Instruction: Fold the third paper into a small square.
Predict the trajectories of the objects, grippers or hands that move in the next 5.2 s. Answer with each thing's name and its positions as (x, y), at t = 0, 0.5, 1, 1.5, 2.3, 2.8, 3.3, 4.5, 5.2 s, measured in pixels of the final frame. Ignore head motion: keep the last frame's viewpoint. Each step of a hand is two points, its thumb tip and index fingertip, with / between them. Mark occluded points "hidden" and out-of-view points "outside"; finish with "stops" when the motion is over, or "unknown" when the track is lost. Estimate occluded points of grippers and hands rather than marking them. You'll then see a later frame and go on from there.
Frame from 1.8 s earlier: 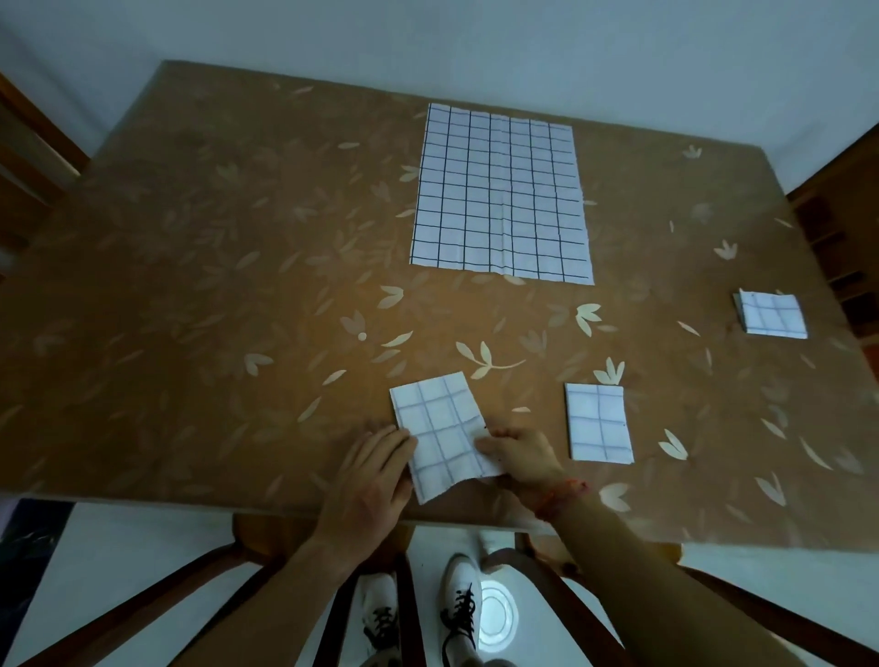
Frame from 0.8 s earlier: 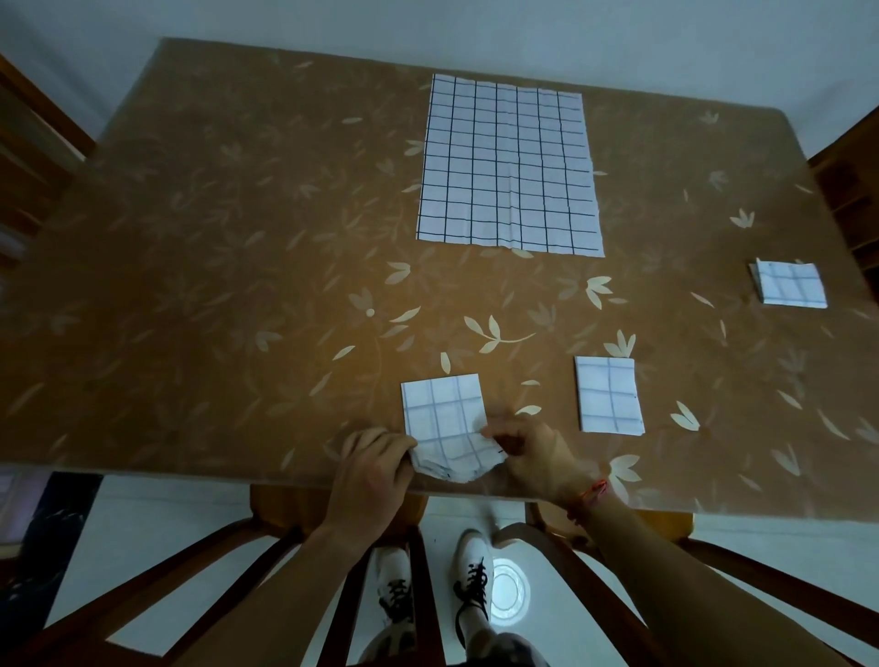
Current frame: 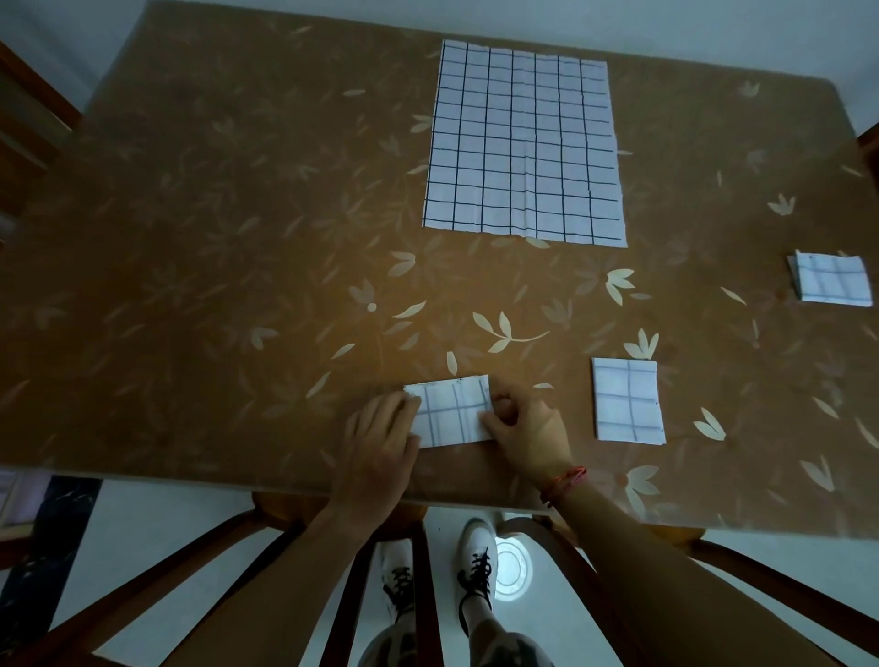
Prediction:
white grid-patterned paper: (450, 411) (444, 411) (437, 409) (444, 410) (447, 412) (448, 414) (412, 389) (172, 371) (192, 346)
left hand: (410, 431)/(411, 401) (411, 434)/(410, 399) (409, 449)/(409, 400) (412, 430)/(413, 397) (414, 402)/(418, 361) (425, 406)/(437, 364) (390, 387)/(383, 370) (126, 358)/(126, 345) (160, 335)/(161, 329)
right hand: (483, 413)/(488, 397) (450, 411)/(450, 370) (431, 425)/(437, 381) (469, 422)/(480, 382) (466, 420)/(460, 348) (461, 414)/(453, 349) unknown

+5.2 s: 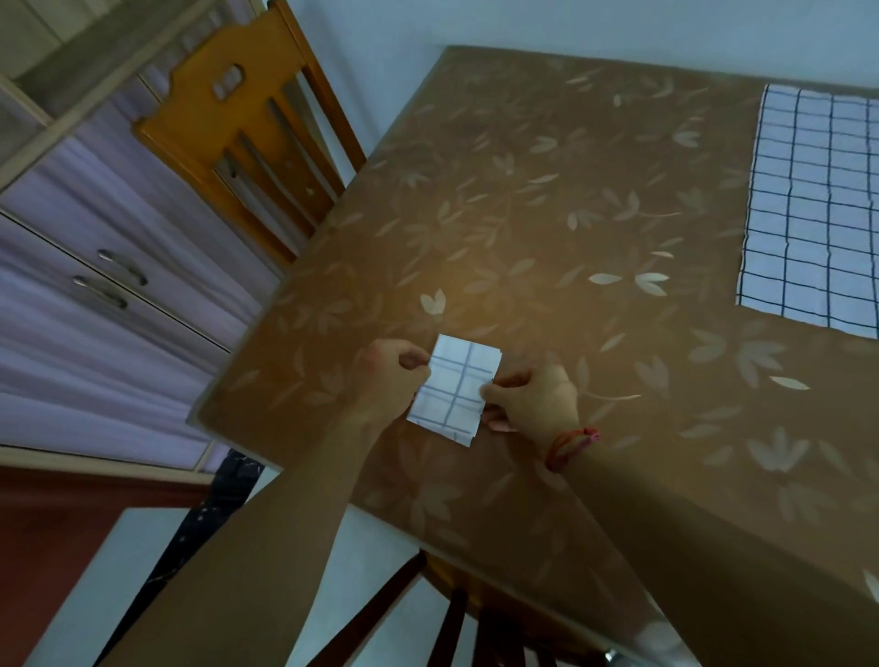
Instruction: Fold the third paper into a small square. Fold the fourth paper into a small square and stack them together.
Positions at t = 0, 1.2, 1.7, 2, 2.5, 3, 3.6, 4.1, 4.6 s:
white grid-patterned paper: (828, 213) (828, 213) (828, 213) (828, 213) (828, 213) (828, 213) (828, 213) (828, 213) (821, 237)
left hand: (426, 370)/(428, 363) (422, 391)/(440, 354) (388, 387)/(404, 372) (403, 359)/(417, 355) (411, 364)/(426, 362) (413, 362)/(429, 359) (455, 347)/(461, 336) (708, 357)/(700, 328) outside/(823, 298)
right hand: (483, 393)/(492, 393) (466, 414)/(489, 366) (475, 384)/(484, 349) (503, 382)/(479, 388) (492, 381)/(471, 388) (490, 382)/(471, 387) (573, 369)/(549, 370) outside outside

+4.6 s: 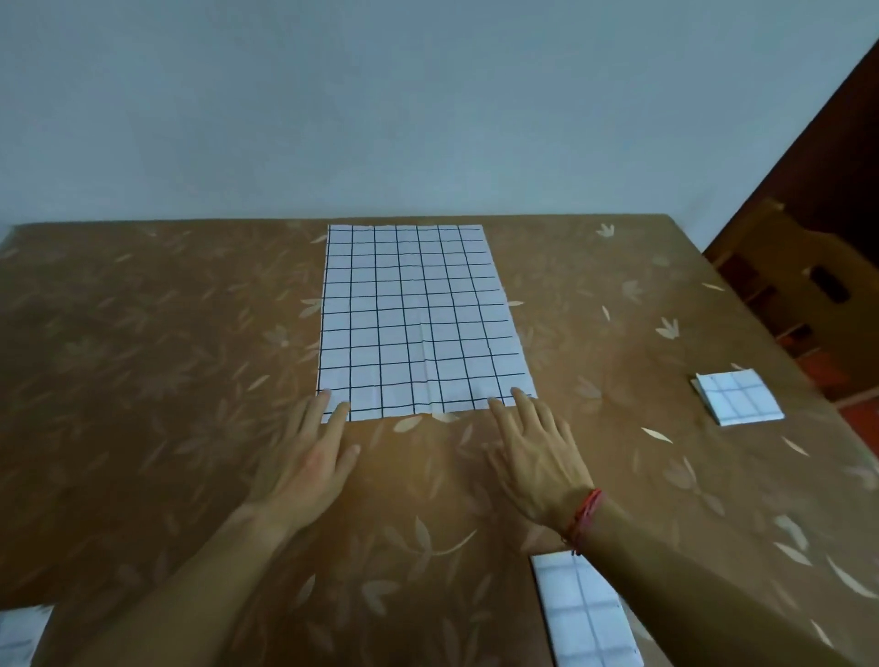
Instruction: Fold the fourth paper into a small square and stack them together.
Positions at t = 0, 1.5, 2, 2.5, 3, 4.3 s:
white grid-patterned paper: (418, 319) (394, 365) (370, 468) outside outside (358, 640)
left hand: (355, 439)/(342, 411) (314, 463)/(328, 410) unknown
right hand: (489, 442)/(497, 411) (422, 494)/(443, 412) unknown

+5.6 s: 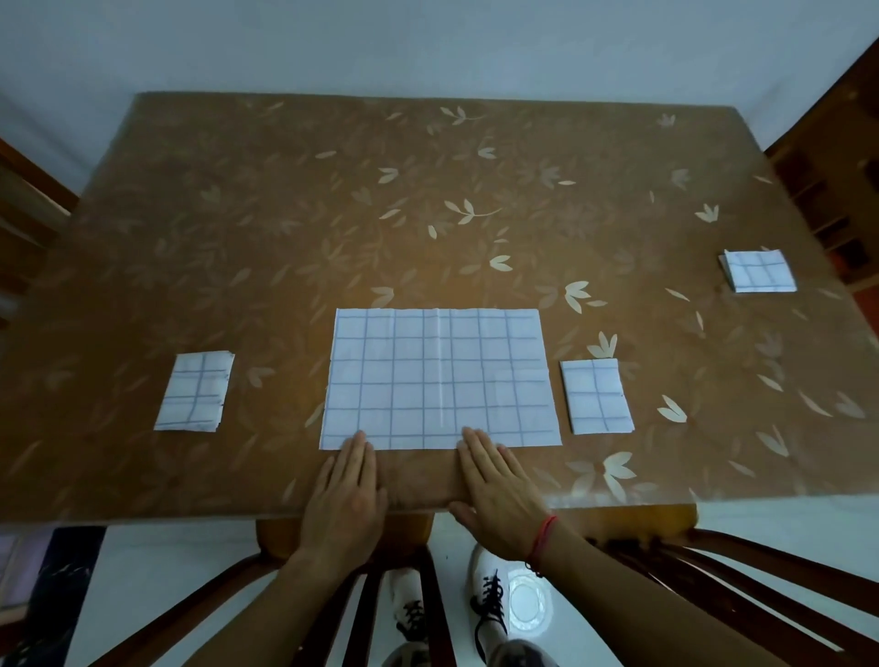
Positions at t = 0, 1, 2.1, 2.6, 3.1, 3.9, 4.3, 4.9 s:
white grid-patterned paper: (439, 380) (427, 386) (427, 382) (439, 382) (464, 381) (479, 421) (471, 411) (459, 396)
left hand: (382, 485)/(363, 456) (364, 485)/(345, 450) (402, 481)/(403, 436) (412, 475)/(403, 429) (469, 486)/(454, 430) (402, 486)/(443, 453) unknown
right hand: (451, 502)/(468, 451) (517, 443)/(531, 418) (508, 382)/(532, 388) (532, 377)/(537, 382) (550, 429)/(550, 429) unknown

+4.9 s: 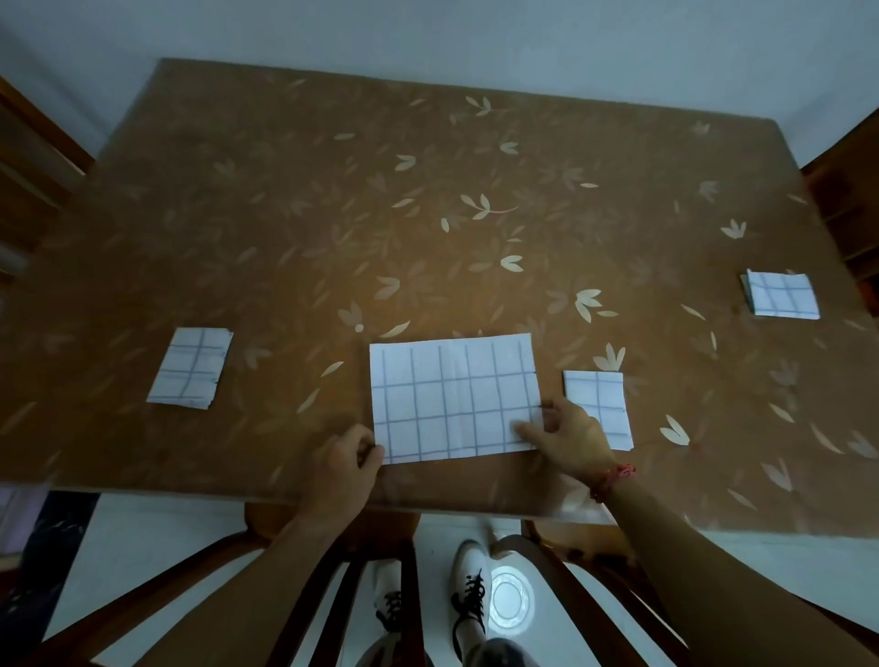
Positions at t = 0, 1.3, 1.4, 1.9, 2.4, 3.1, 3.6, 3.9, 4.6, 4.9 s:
white grid-patterned paper: (456, 397) (457, 398) (456, 398) (455, 399) (456, 397) (455, 397) (457, 396) (457, 396) (479, 380) (467, 402)
left hand: (382, 447)/(377, 453) (434, 503)/(432, 455) (428, 502)/(426, 455) (397, 504)/(388, 460) (424, 489)/(415, 451) (429, 485)/(426, 442) (427, 482)/(424, 440) (429, 479)/(426, 435) (442, 476)/(435, 424) (444, 486)/(434, 427)
right hand: (514, 421)/(532, 408) (434, 512)/(439, 454) (430, 511)/(439, 456) (504, 511)/(524, 461) (500, 504)/(522, 465) (507, 380)/(519, 388) (503, 370)/(513, 376) (504, 366)/(512, 367) (523, 408)/(524, 406) (490, 456)/(496, 439)

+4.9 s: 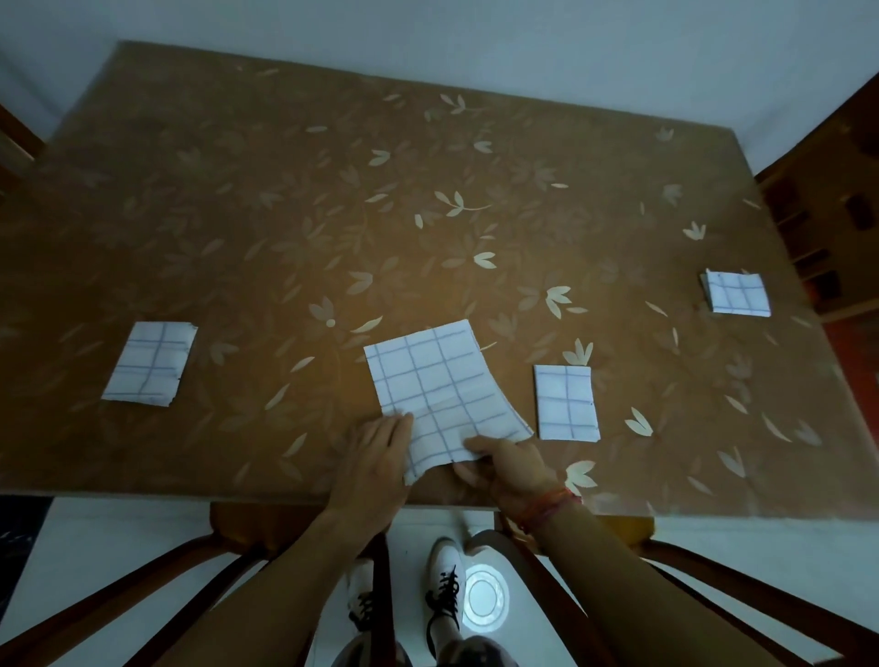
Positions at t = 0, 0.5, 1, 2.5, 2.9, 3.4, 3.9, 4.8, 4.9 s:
white grid-patterned paper: (439, 396) (434, 419) (424, 437) (425, 406) stops
left hand: (416, 480)/(406, 421) (374, 474)/(395, 440) (362, 485)/(367, 458) (372, 415)/(367, 385) (373, 413)/(369, 378) (374, 416)/(367, 378) (375, 418)/(369, 378) stops
right hand: (461, 449)/(467, 432) (471, 469)/(489, 408) (470, 494)/(478, 472) (383, 419)/(393, 376) (378, 421)/(396, 375) (443, 423)/(466, 374) (443, 420)/(456, 360) (450, 373)/(446, 372) (452, 373)/(446, 374)

